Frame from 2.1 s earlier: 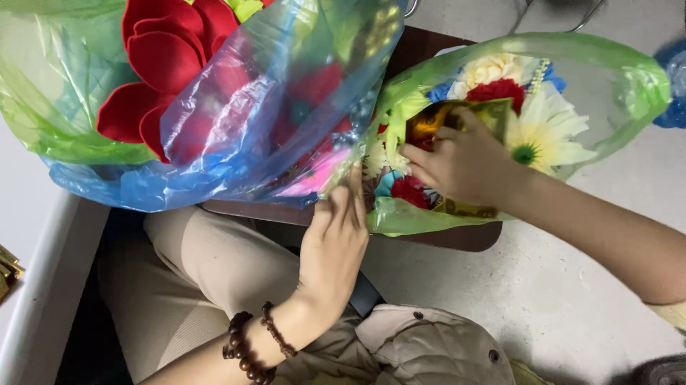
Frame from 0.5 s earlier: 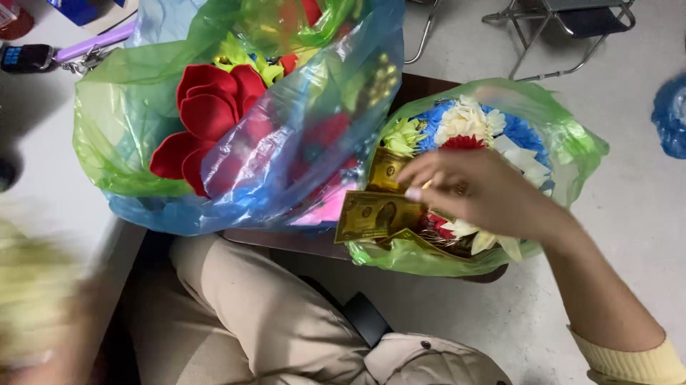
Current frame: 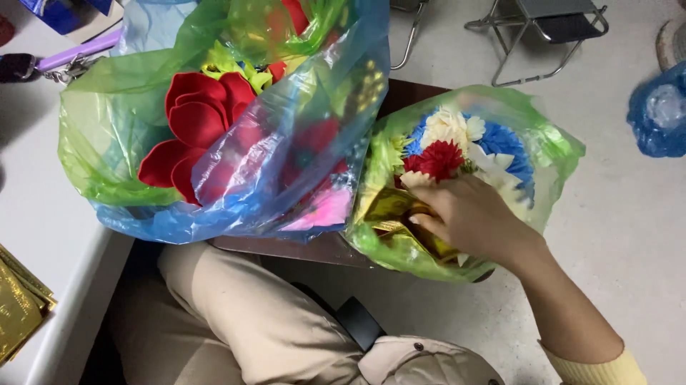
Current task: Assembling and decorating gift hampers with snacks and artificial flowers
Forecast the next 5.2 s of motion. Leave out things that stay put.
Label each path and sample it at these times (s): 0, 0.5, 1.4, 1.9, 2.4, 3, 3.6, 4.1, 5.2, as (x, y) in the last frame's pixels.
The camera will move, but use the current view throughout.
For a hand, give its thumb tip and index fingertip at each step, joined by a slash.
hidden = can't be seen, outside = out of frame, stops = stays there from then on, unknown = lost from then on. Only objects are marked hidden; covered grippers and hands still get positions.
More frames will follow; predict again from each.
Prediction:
small green plastic bag of flowers: (466, 182) (459, 190) (492, 198) (498, 199) (498, 200) (501, 203) (493, 202) (484, 202) (473, 209)
gold foil banknote: (402, 219) (395, 229) (418, 251) stops
gold wire fan leaf: hidden hidden hidden hidden hidden hidden hidden (423, 173) outside
right hand: (416, 219)/(414, 202) (391, 241)/(389, 202) (405, 220)/(419, 213) (455, 205)/(453, 201) (470, 199)/(438, 185) (473, 180)/(452, 171) (444, 195)/(459, 206) (450, 155)/(445, 149) unknown

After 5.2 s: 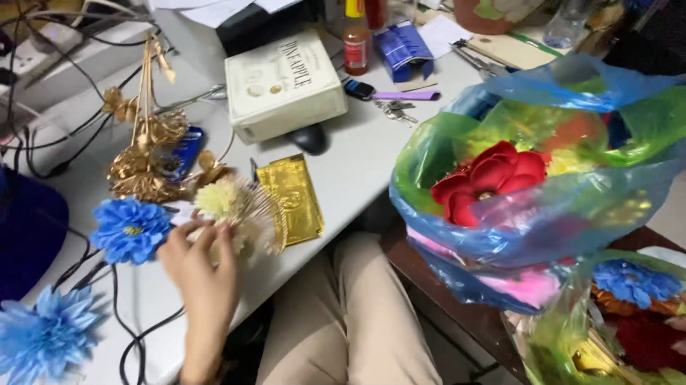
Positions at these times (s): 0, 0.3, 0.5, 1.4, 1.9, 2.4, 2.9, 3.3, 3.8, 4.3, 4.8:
small green plastic bag of flowers: outside outside outside (648, 362) (644, 353) (643, 362) (658, 360) (666, 359) (671, 362) outside (663, 340)
gold wire fan leaf: (257, 214) (280, 195) stops
gold wire fan leaf: hidden hidden hidden outside hidden hidden hidden (668, 308) (659, 279) (664, 292) (672, 312)
left hand: (230, 225)/(232, 228) (303, 212)/(280, 191) (536, 360)/(537, 338) (612, 338)/(642, 321) outside/(663, 368) (625, 356)/(659, 355) (624, 352)/(636, 356) (638, 323)/(658, 327) (626, 299)/(647, 296) (610, 305)/outside (599, 289)/(611, 288)

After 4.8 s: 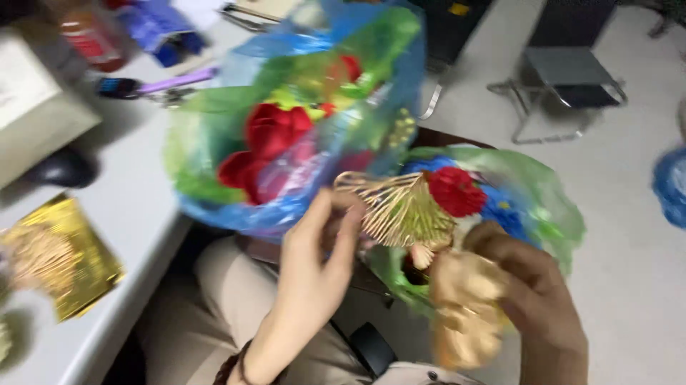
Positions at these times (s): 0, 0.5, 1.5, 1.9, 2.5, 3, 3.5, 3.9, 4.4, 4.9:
small green plastic bag of flowers: (482, 219) (482, 219) (479, 230) (472, 237) (463, 235) (474, 228) (477, 232) (474, 233) stops
gold wire fan leaf: (399, 209) outside hidden hidden hidden hidden hidden hidden hidden hidden
gold orchid with wire leaf: (467, 305) (43, 284) hidden hidden hidden hidden hidden hidden hidden hidden
left hand: (353, 213)/(361, 209) outside (453, 326)/(463, 282) (459, 352)/(430, 320) (455, 342)/(417, 292) (469, 327)/(429, 323) (499, 356)/(480, 336) (494, 315)/(455, 294) (466, 319)/(419, 254) (457, 308)/(415, 249)
right hand: (487, 268)/(483, 272) (100, 255)/(100, 253) (469, 290)/(450, 267) (509, 240)/(502, 245) (466, 311)/(438, 276) (474, 243)/(482, 230) (496, 237)/(491, 210) (465, 251)/(471, 251) (446, 270)/(476, 247) (457, 251)/(463, 247)

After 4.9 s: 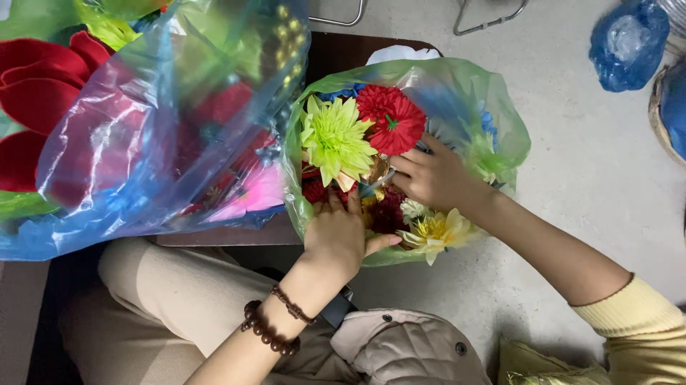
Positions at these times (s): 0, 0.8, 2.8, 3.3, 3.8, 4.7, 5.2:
blue plastic bag: (155, 134) (155, 134) (155, 134) (155, 134) (155, 134) (138, 61) (159, 70)
large green plastic bag: (96, 53) (96, 53) (96, 53) (96, 53) (96, 53) (176, 65) (191, 73)
large red foam lotus flower: (48, 110) (48, 110) (48, 110) (48, 110) (48, 110) (92, 105) (97, 104)
small bronze flower: (388, 203) (390, 241) hidden hidden hidden outside outside
left hand: (401, 245)/(348, 190) (384, 262)/(383, 238) outside unknown
right hand: (393, 181)/(399, 175) (404, 247)/(399, 242) (337, 272)/(324, 259) (302, 219)/(286, 162) (390, 23)/outside (226, 83)/(198, 66) (252, 125)/(271, 84)

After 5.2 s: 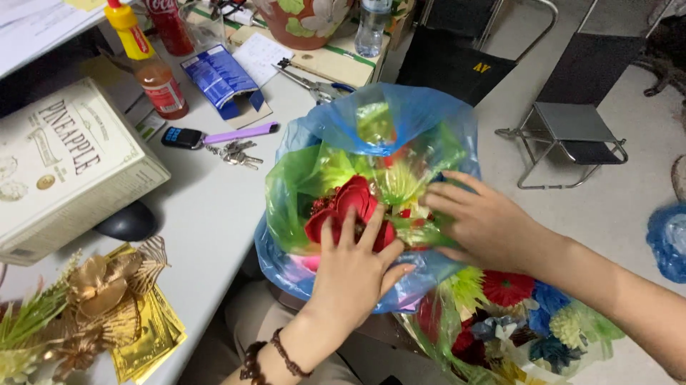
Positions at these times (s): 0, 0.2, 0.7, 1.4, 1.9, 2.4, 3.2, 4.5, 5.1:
blue plastic bag: (370, 198) (376, 200) (371, 184) (378, 192) (386, 197) (380, 201) (382, 195) (374, 191) (375, 191)
large green plastic bag: (364, 192) (371, 194) (375, 178) (377, 186) (385, 186) (376, 190) (376, 190) (371, 179) (374, 178)
large red foam lotus flower: (348, 216) (344, 223) (341, 232) (326, 226) (345, 228) (334, 235) (320, 236) (318, 237) (363, 169)
small copper spiky flower: hidden hidden hidden hidden hidden hidden hidden outside (21, 276)
left hand: (416, 270)/(398, 247) (418, 254)/(386, 232) (407, 279)/(393, 252) (412, 265)/(372, 211) (382, 231)/(344, 154) (406, 306)/(372, 259) (385, 293)/(355, 269) (27, 297)/outside (355, 332)/(348, 284)
right hand: (433, 256)/(449, 233) (432, 238)/(448, 239) (391, 129)/(387, 127) (424, 180)/(383, 133) (446, 201)/(407, 156) (398, 221)/(388, 199) (383, 191)/(378, 186) (330, 234)/(316, 210) (366, 154)/(384, 153)

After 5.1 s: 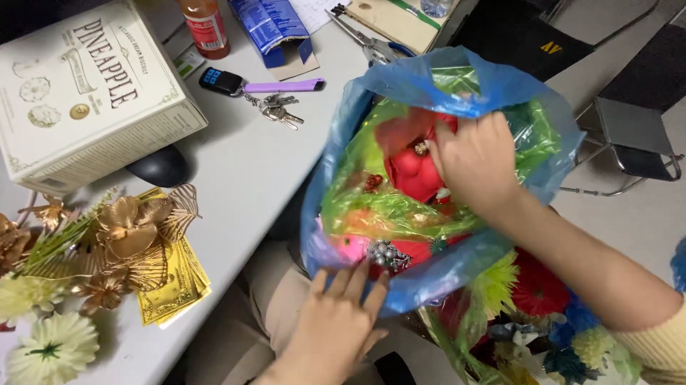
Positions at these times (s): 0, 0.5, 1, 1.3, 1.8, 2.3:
large green plastic bag: (434, 166) (457, 142) (450, 151) (454, 158) (462, 161) (469, 155)
large red foam lotus flower: (421, 153) (444, 109) stops
left hand: (386, 324)/(386, 275) (374, 322)/(392, 297) (387, 324)/(390, 255) (372, 312)/(371, 298) (360, 304)/(354, 296) (371, 315)/(370, 300)
right hand: (428, 137)/(449, 139) (447, 189)/(421, 185) (497, 138)/(492, 132) (382, 272)/(342, 215) (453, 257)/(459, 234) (431, 223)/(428, 175)

